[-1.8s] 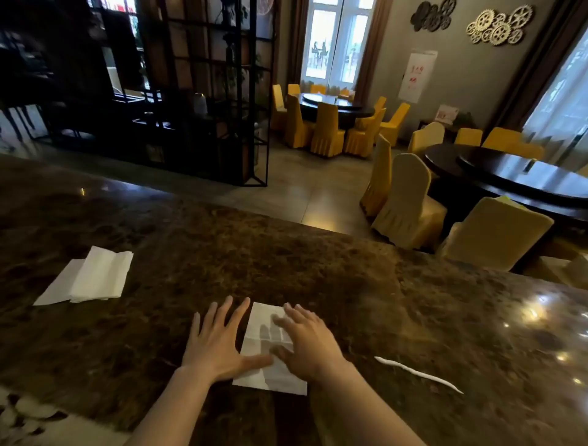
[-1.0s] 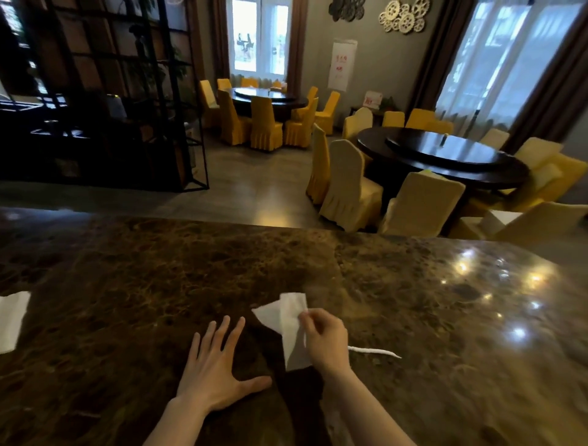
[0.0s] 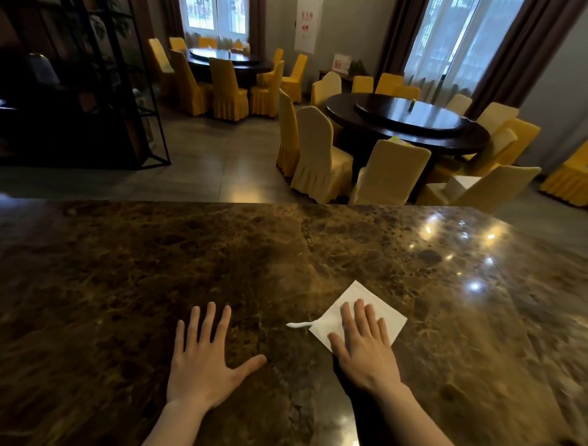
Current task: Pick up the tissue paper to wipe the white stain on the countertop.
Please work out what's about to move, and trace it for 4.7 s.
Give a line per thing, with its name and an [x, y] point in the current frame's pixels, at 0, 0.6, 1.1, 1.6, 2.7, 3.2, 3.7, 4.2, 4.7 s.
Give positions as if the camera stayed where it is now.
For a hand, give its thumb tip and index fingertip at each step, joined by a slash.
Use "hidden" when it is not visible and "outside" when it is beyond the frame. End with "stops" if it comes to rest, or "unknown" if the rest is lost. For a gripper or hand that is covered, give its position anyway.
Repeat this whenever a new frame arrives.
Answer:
white tissue paper: [358, 315] [348, 309] [368, 308] [288, 319] [309, 319] [299, 318] [305, 320] [311, 316] [310, 315]
right hand: [334, 330]/[349, 301] [332, 323]/[339, 297] [356, 324]/[359, 303] [281, 340]/[277, 310] [299, 345]/[297, 313] [286, 344]/[288, 312] [295, 346]/[291, 317] [300, 342]/[298, 313] [299, 341]/[296, 313]

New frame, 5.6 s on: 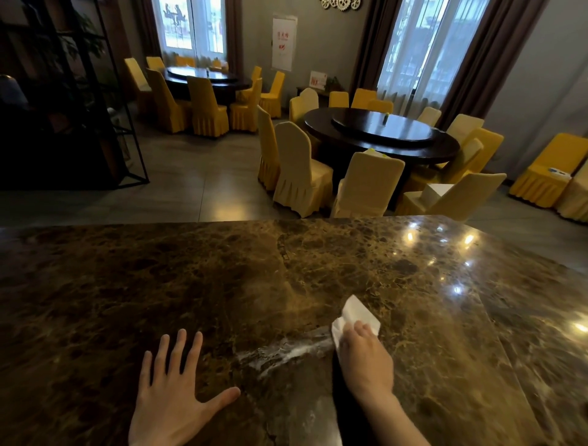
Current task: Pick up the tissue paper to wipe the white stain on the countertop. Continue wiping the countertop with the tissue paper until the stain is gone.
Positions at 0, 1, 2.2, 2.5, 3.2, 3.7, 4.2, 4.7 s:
white tissue paper: [355, 319] [314, 336] [339, 322] [322, 325] [379, 331] [356, 328] [344, 343] [345, 336]
right hand: [344, 335]/[343, 338] [316, 357]/[310, 346] [333, 346]/[320, 321] [320, 355]/[304, 330] [378, 335]/[372, 327] [364, 339]/[360, 325] [347, 362]/[336, 341] [354, 363]/[346, 355]

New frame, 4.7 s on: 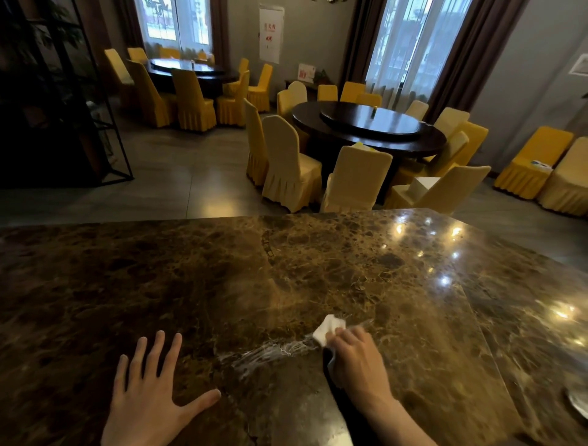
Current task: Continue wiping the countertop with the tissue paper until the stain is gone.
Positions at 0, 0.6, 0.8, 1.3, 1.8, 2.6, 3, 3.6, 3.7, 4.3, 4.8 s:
white tissue paper: [329, 332] [372, 321] [351, 318] [334, 321] [299, 351] [292, 340] [358, 313] [380, 316] [348, 314] [355, 318] [322, 322]
right hand: [338, 359]/[330, 352] [373, 342]/[371, 331] [349, 330]/[351, 308] [331, 338]/[332, 312] [300, 360]/[296, 355] [299, 356]/[292, 353] [360, 335]/[352, 328] [383, 336]/[376, 329] [352, 335]/[344, 327] [357, 338]/[350, 332] [326, 342]/[318, 332]

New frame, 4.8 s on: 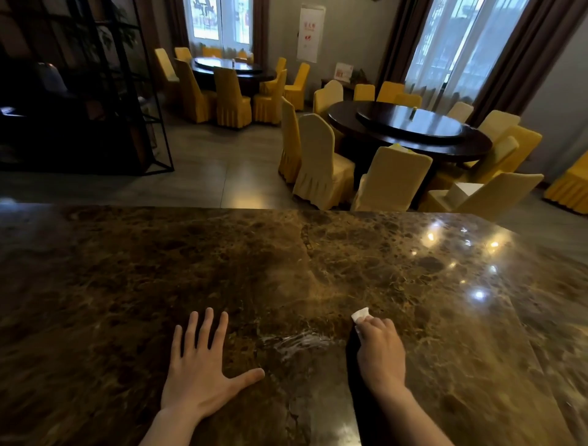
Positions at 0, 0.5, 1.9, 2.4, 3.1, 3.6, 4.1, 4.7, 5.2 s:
white tissue paper: [361, 316] [352, 312] [340, 320] [337, 325] [303, 336] [286, 337] [272, 356] [284, 345] [262, 328]
right hand: [364, 336]/[357, 327] [357, 333]/[349, 329] [347, 332]/[338, 331] [342, 331]/[340, 331] [302, 358]/[293, 350] [289, 354]/[280, 352] [273, 375]/[270, 372] [280, 356]/[279, 353] [265, 337]/[257, 336]

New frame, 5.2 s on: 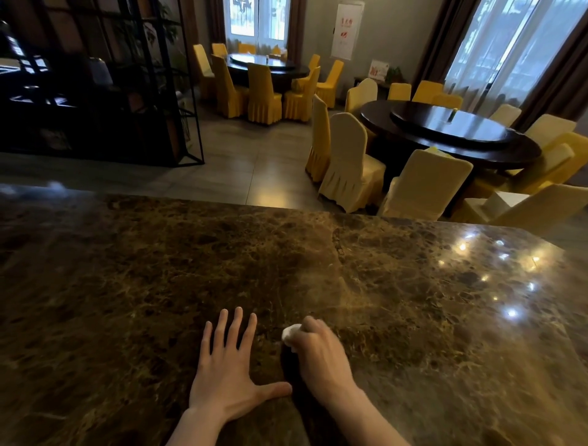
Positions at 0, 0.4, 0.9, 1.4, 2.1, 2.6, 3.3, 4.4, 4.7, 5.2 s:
white tissue paper: [291, 334] [282, 347] [324, 347] [399, 331] [291, 340] [295, 346] [341, 339] [432, 337] [303, 366] [337, 321]
right hand: [294, 343]/[286, 341] [287, 364]/[275, 356] [326, 363]/[316, 358] [403, 349]/[391, 339] [296, 351]/[286, 342] [302, 358]/[292, 356] [343, 351]/[334, 341] [442, 359]/[434, 347] [307, 379]/[298, 368] [344, 337]/[333, 330]

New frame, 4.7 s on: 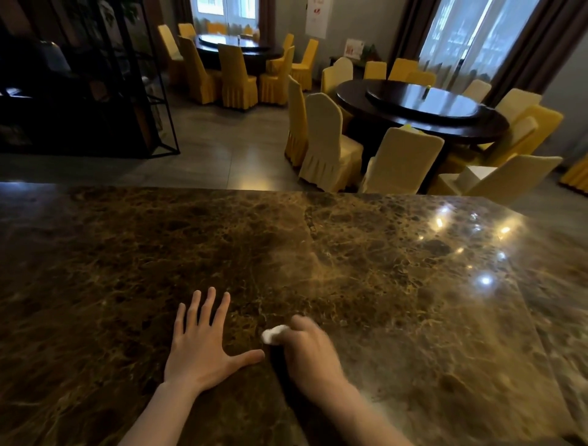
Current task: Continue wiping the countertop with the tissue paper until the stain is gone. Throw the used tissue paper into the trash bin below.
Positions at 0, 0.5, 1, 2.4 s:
white tissue paper: [275, 335] [307, 292] [391, 295] outside
right hand: [279, 347]/[270, 337] [314, 306]/[304, 301] [406, 308]/[392, 301] outside

